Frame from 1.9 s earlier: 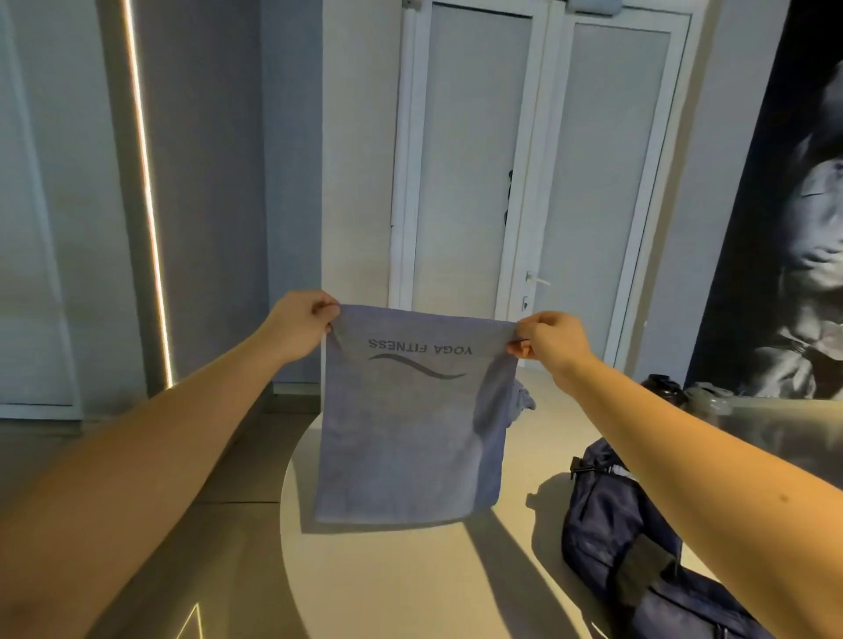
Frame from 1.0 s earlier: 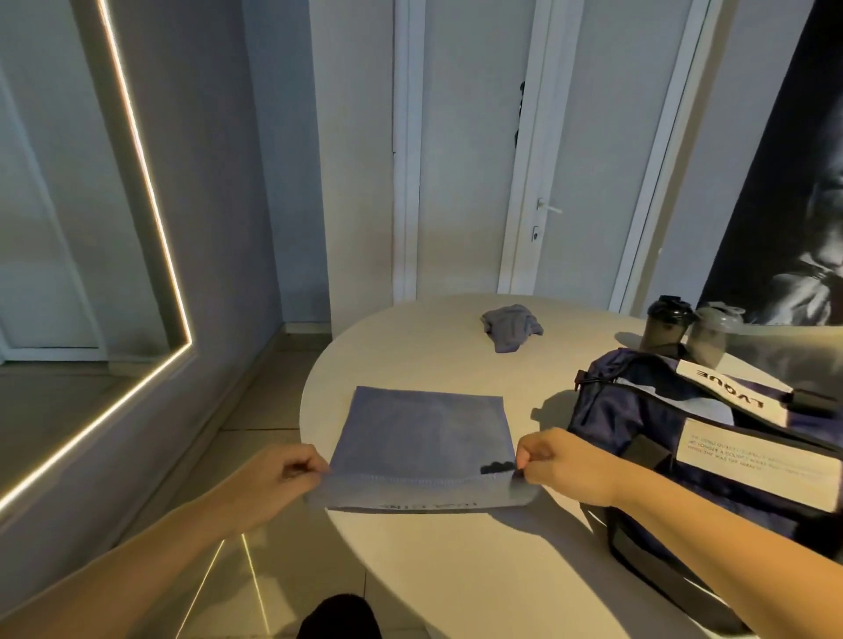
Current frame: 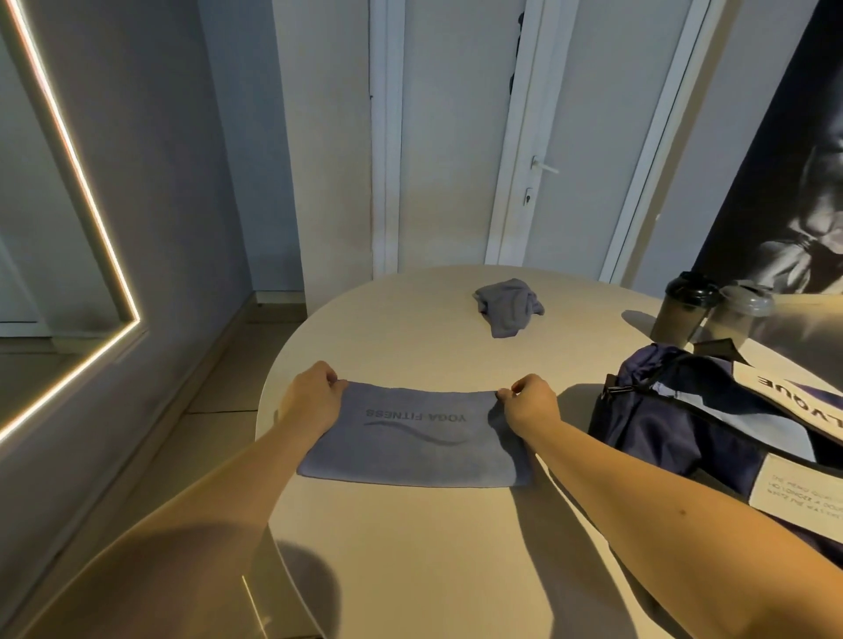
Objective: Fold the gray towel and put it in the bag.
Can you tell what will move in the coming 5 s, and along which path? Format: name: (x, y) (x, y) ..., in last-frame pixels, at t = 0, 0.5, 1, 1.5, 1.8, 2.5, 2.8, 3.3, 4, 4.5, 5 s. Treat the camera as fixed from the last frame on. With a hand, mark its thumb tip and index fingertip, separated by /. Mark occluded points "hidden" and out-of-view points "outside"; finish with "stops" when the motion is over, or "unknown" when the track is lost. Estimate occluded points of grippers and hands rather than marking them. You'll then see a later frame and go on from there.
gray yoga towel: (416, 436) (417, 438) (411, 439) (431, 498) (451, 576) (454, 552) (433, 490) (427, 485) (421, 496) (437, 515) (659, 413)
left hand: (340, 376)/(334, 379) (390, 429)/(370, 392) (517, 495)/(499, 446) outside/(481, 564) outside (429, 558)/(420, 578) (398, 433)/(388, 453) (392, 431)/(385, 423) (402, 462)/(394, 450) (429, 502)/(411, 478) (676, 451)/(632, 405)
right hand: (505, 389)/(515, 393) (454, 442)/(463, 403) (495, 412)/(488, 401) (522, 514)/(527, 496) (546, 630)/(527, 559) (541, 567)/(531, 564) (478, 429)/(476, 441) (466, 423)/(478, 412) (484, 466)/(487, 432) (472, 532)/(487, 532) (768, 385)/(708, 374)

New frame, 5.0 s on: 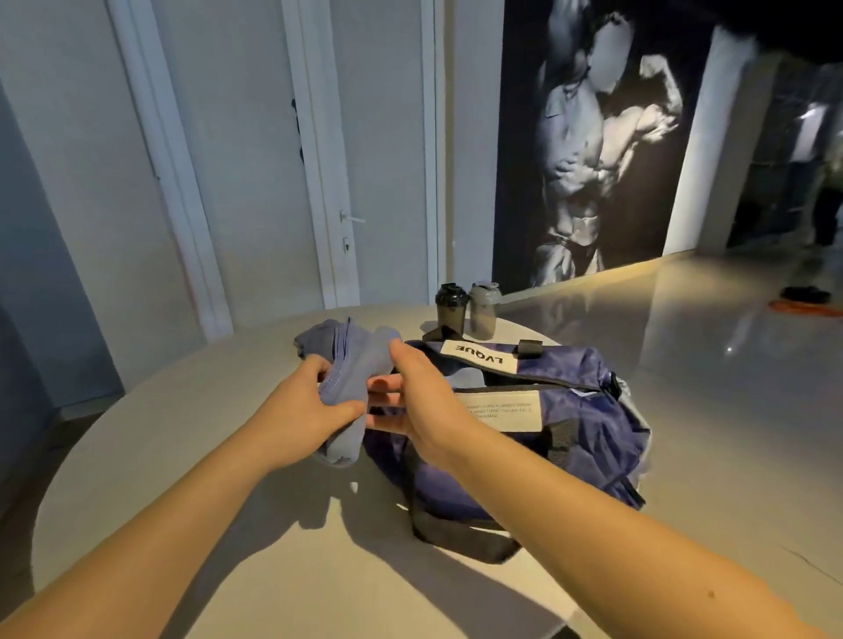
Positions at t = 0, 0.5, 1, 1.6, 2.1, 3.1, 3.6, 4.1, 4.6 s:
gray yoga towel: (349, 385) (483, 324) (499, 339) (502, 340) (536, 356) (559, 369) (549, 352) (525, 373) (520, 375)
navy duffel bag: (520, 428) (493, 449) (492, 450) (496, 441) (500, 446) (500, 441) (498, 442) (509, 442) (504, 441)
left hand: (368, 406)/(341, 386) (495, 328)/(467, 320) (494, 368)/(475, 355) (493, 375)/(485, 361) (537, 354)/(516, 355) (580, 363)/(539, 367) (530, 371)/(526, 347) (508, 334)/(516, 318) (503, 336)/(515, 319)
right hand: (391, 347)/(372, 351) (553, 402)/(537, 396) (575, 379)/(562, 371) (562, 329)/(564, 341) (573, 317)/(571, 333) (611, 403)/(600, 404) (572, 381)/(544, 384) (533, 367)/(535, 364) (518, 388)/(511, 356)

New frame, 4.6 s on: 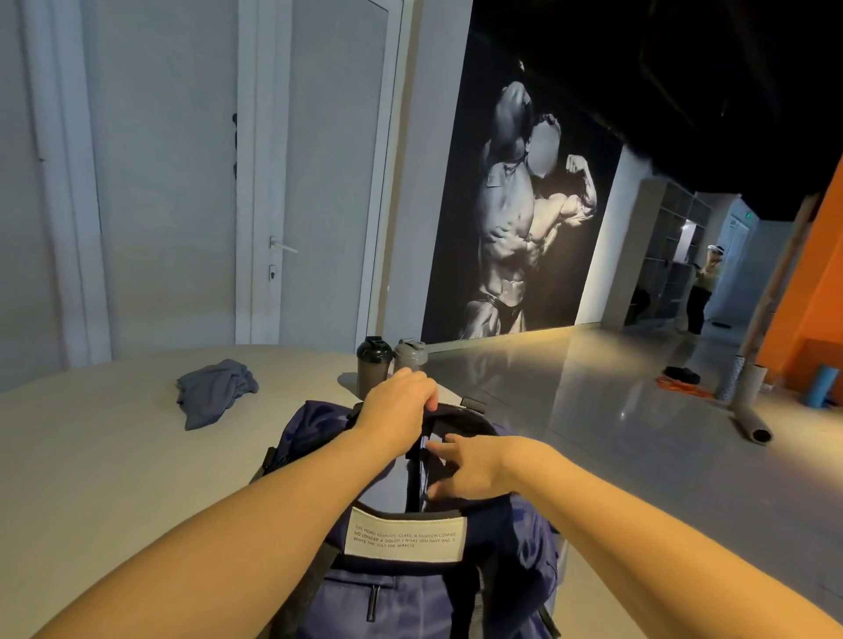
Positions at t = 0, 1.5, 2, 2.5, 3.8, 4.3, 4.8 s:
gray yoga towel: (215, 391) (193, 384) (180, 408) (100, 481) (61, 557) (115, 521) (85, 612)
navy duffel bag: (408, 534) (438, 503) stops
left hand: (418, 417)/(433, 399) (189, 428)/(189, 418) (166, 463)/(159, 476) (111, 315)/(103, 317) outside outside (34, 554)/(42, 537)
right hand: (428, 487)/(425, 441) (201, 415)/(214, 406) (201, 461)/(203, 451) (178, 320)/(168, 329) (207, 324)/(223, 342) (195, 374)/(189, 384) (109, 503)/(120, 507)

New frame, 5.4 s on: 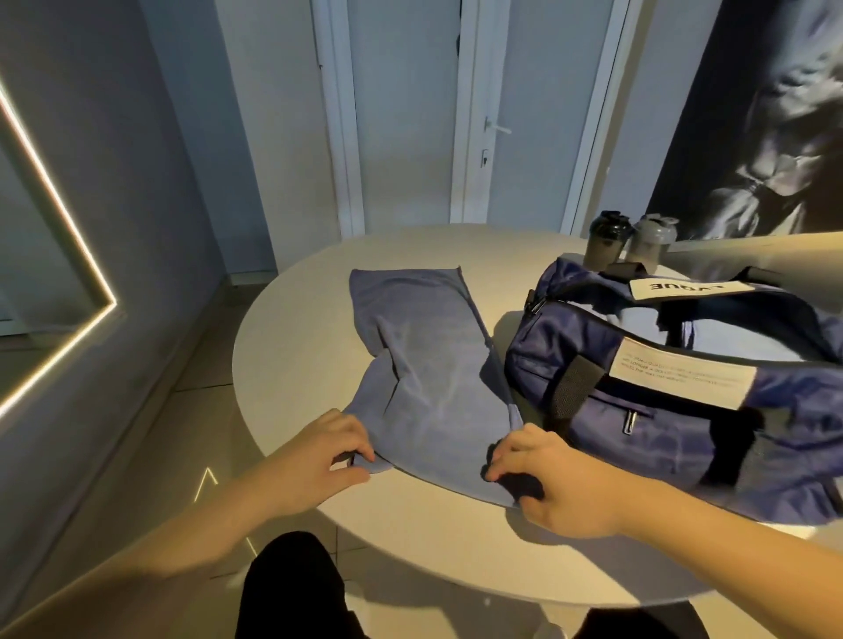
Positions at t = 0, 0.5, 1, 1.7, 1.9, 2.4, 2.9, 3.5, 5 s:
gray yoga towel: (429, 379) (419, 389) (408, 388) (397, 375) (399, 349) (408, 360) (402, 339) (384, 244) (383, 413)
left hand: (369, 473)/(369, 471) (330, 434)/(318, 459) (309, 449)/(311, 472) (308, 290)/(305, 315) (324, 252)/(320, 274) (365, 294)/(361, 296) (348, 253)/(344, 258) (287, 143)/(280, 136) (281, 407)/(275, 404)
right hand: (523, 500)/(486, 476) (529, 451)/(514, 448) (506, 466)/(491, 459) (456, 284)/(461, 287) (449, 246)/(457, 254) (456, 295)/(461, 296) (461, 264)/(462, 265) (494, 145)/(496, 149) (494, 386)/(492, 386)

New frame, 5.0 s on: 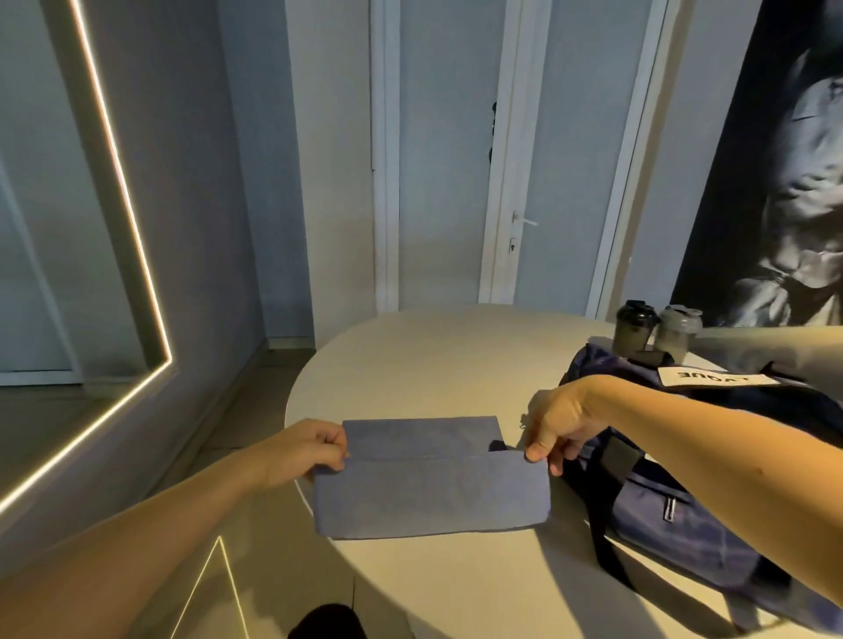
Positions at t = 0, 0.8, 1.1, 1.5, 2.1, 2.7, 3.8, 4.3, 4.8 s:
gray yoga towel: (428, 480) (421, 457) (422, 457) (433, 457) (426, 485) (447, 531) (414, 471) (404, 476) (427, 499)
left hand: (340, 466)/(334, 463) (354, 422)/(355, 420) (400, 431)/(386, 417) (403, 440)/(400, 418) (474, 611)/(461, 528) (421, 615)/(435, 601) (376, 440)/(372, 444) (373, 448)/(374, 449) (416, 481)/(384, 469)
right hand: (532, 461)/(529, 461) (487, 412)/(497, 417) (450, 418)/(454, 409) (473, 422)/(471, 419) (497, 475)/(497, 477) (542, 553)/(514, 545) (431, 416)/(440, 423) (398, 471)/(402, 453) (447, 483)/(483, 461)

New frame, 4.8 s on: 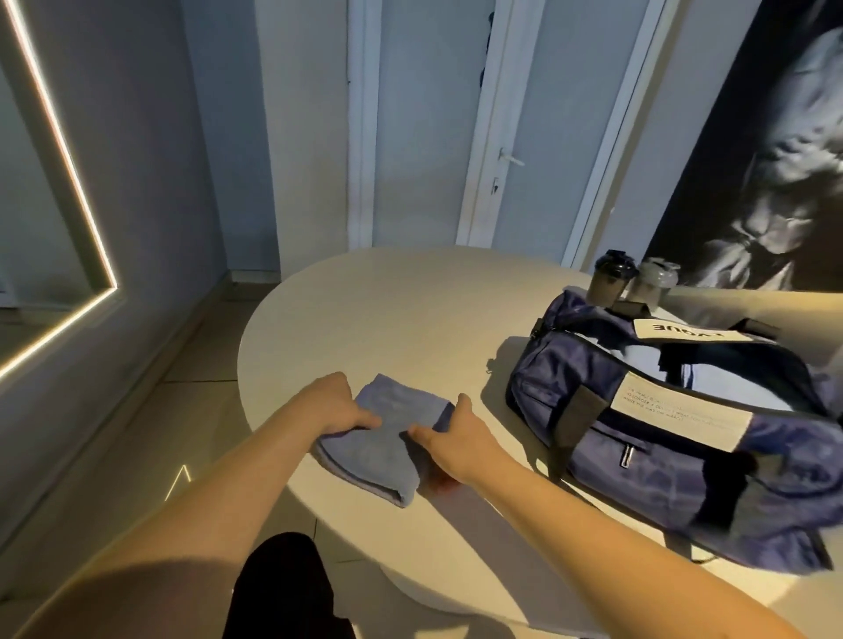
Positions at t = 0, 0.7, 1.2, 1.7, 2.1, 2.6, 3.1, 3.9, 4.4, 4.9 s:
gray yoga towel: (389, 440) (668, 366) outside outside outside (725, 291) (734, 312) (660, 292) (712, 281) (811, 306)
navy duffel bag: (672, 428) (672, 428) (672, 428) (632, 441) (645, 438) (637, 432) (648, 433) (651, 421) (644, 426) (646, 418)
left hand: (379, 422)/(346, 409) (544, 323)/(538, 309) (674, 272)/(698, 279) (604, 322)/(609, 321) (615, 275)/(610, 290) (606, 281)/(599, 283) (638, 336)/(615, 343) (588, 333)/(576, 335) (593, 349)/(589, 344) (743, 395)/(723, 374)
right hand: (410, 426)/(449, 404) (554, 301)/(541, 340) (703, 297)/(710, 289) (693, 342)/(700, 343) (684, 347)/(696, 352) (628, 297)/(643, 322) (679, 352)/(666, 341) (614, 358)/(583, 341) (617, 309)/(606, 333) outside

